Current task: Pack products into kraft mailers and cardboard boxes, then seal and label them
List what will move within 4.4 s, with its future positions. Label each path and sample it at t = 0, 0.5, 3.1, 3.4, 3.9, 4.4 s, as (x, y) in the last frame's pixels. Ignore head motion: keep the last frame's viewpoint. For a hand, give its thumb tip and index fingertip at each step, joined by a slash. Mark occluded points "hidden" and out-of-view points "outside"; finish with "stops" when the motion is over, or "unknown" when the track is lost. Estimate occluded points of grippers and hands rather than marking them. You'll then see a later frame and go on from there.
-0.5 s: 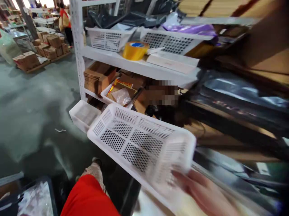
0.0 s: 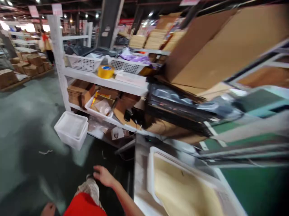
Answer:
kraft padded mailer: (185, 191) (185, 191) outside outside outside outside
cream product in a plastic pouch: hidden hidden (203, 192) outside hidden outside

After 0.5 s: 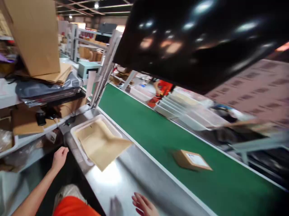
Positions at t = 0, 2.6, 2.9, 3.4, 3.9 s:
kraft padded mailer: (100, 144) (140, 183) (140, 184) (135, 172) (135, 176)
cream product in a plastic pouch: hidden (99, 133) (106, 112) outside outside
left hand: (68, 149)/(69, 153) (90, 128)/(88, 127) (99, 113)/(97, 110) (143, 200)/(140, 200) (126, 187)/(125, 188)
right hand: (134, 188)/(130, 190) (128, 193)/(131, 181) (129, 192)/(129, 184) outside outside

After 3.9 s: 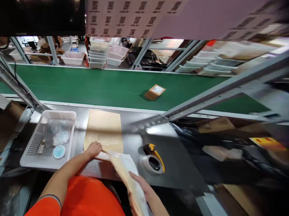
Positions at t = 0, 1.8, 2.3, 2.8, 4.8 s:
kraft padded mailer: (104, 132) (98, 136) (107, 138) (103, 133) (103, 133)
round white container with blue label: (59, 152) (59, 152) (59, 152) (59, 152) (65, 135)
round white container with blue label: (62, 137) (62, 137) (62, 137) (62, 137) (65, 130)
left hand: (99, 149)/(100, 149) (105, 157)/(110, 146) (115, 155)/(116, 153) (104, 157)/(106, 147) (1, 148)/(5, 149)

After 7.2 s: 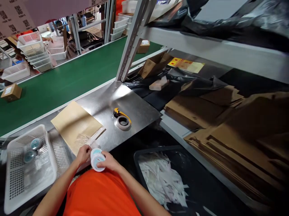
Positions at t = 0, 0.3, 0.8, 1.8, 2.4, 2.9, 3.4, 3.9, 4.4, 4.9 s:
clear bubble wrap bag: (86, 142) (84, 144) (82, 147) (80, 149) (75, 151) (69, 156) (67, 153) (67, 168) (70, 168) (67, 162)
round white container with blue label: (102, 160) (100, 160) (102, 154) (99, 152) (88, 154) (89, 155) (84, 156) (81, 159) (79, 166) (75, 162)
round white container with blue label: (100, 153) (98, 153) (101, 148) (89, 153) (75, 152) (75, 153) (72, 151) hidden hidden hidden
left hand: (90, 151)/(91, 152) (90, 151)/(91, 152) (87, 154)/(88, 156) (84, 155)/(86, 151) (82, 152)/(85, 149) (79, 163)/(77, 168) (74, 156)/(76, 161) (70, 172)/(73, 181) (68, 168)/(69, 170) (70, 162)/(72, 162)

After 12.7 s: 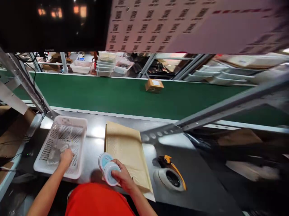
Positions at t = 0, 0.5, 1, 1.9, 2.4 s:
round white container with blue label: (112, 173) (110, 177) (108, 182) (108, 185) (106, 186)
round white container with blue label: (106, 161) (103, 165) (100, 169) (106, 168) (104, 173)
clear bubble wrap bag: (61, 153) (63, 147) (69, 156) (93, 156) (94, 160)
left hand: (73, 154)/(72, 155) (74, 152)/(71, 151) (72, 151)/(71, 153) (104, 165)/(108, 161) (105, 168)/(102, 167)

